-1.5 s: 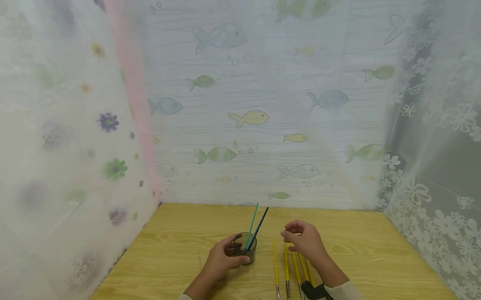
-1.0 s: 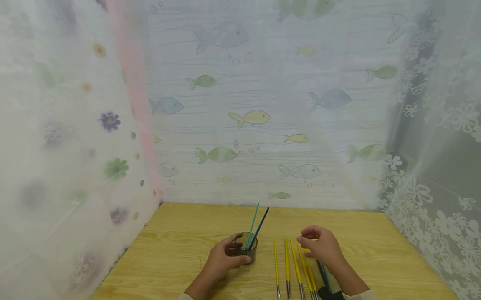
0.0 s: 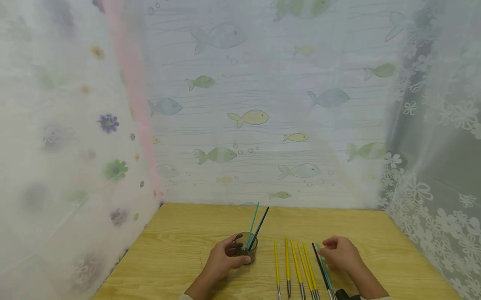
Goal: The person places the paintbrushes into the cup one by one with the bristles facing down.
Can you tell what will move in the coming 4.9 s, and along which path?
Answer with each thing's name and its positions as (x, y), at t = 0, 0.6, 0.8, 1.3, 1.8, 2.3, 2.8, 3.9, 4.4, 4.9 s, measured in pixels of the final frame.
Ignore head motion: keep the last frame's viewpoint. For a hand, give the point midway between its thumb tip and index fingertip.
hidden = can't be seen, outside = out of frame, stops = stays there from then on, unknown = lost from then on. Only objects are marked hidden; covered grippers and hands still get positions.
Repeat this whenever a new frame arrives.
teal paintbrush: (325, 272) (325, 272) (325, 273) (327, 273) (326, 272) (324, 270) (325, 266) (316, 246) (308, 235) (300, 225)
right hand: (316, 247) (318, 257) (318, 258) (320, 261) (319, 262) (318, 258) (320, 249) (315, 229) (309, 218) (303, 210)

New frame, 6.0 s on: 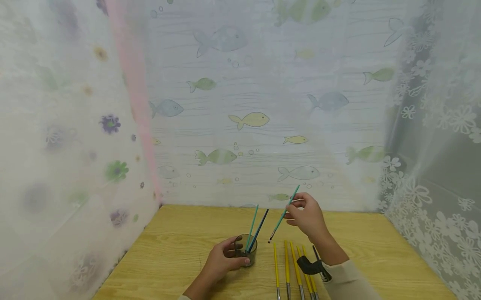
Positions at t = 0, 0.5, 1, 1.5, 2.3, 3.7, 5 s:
teal paintbrush: (284, 214) (274, 214) (265, 220) (261, 225) (259, 230) stops
right hand: (287, 202) (276, 203) (268, 208) (262, 214) (258, 221) (258, 226) (290, 234)

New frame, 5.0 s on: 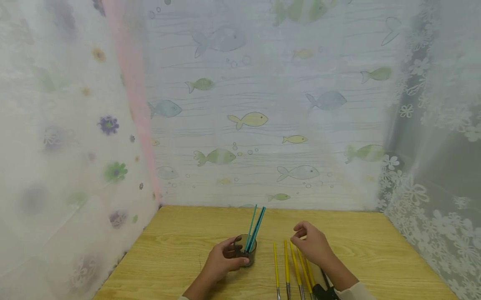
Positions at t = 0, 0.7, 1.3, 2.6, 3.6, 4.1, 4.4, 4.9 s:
dark navy paintbrush: (324, 274) (324, 274) (324, 274) (320, 273) (325, 271) (329, 268) (330, 265) (328, 252)
right hand: (289, 234) (310, 240) (321, 251) (316, 264) (320, 260) (321, 256) (319, 251) (315, 237)

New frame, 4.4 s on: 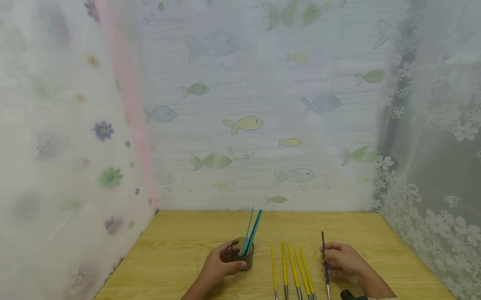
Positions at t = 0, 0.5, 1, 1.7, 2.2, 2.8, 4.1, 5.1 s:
dark navy paintbrush: (325, 264) (321, 250) (313, 238) (293, 222) (281, 218) (265, 222) (256, 236) (256, 237)
right hand: (317, 252) (313, 239) (305, 227) (290, 211) (280, 206) (265, 212) (254, 229) (255, 233)

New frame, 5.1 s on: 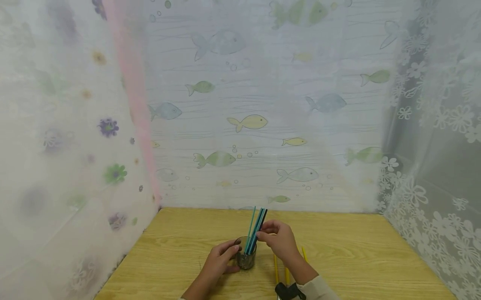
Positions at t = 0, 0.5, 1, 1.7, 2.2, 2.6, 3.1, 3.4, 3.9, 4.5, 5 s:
yellow paintbrush: (304, 253) (304, 253) (304, 253) (304, 253) (304, 253) (304, 253) (304, 253) (310, 275) (315, 277) (320, 274) (323, 273)
right hand: (256, 230) (262, 229) (271, 230) (284, 236) (295, 242) (304, 248) (305, 259) (305, 263) (307, 260) (310, 255) (310, 254)

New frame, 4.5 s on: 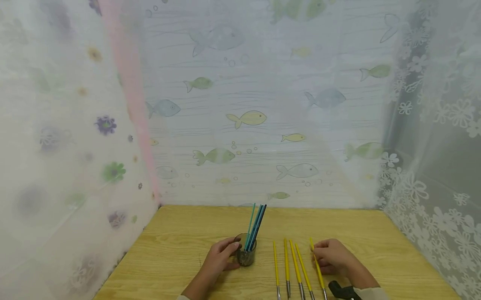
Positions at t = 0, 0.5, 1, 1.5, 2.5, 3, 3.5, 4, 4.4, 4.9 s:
yellow paintbrush: (319, 270) (319, 269) (320, 263) (320, 251) (305, 221) (296, 216) (284, 212) (270, 210) (263, 217) (258, 224)
right hand: (310, 251) (310, 250) (311, 242) (310, 233) (302, 204) (293, 198) (282, 194) (272, 196) (265, 204) (259, 213)

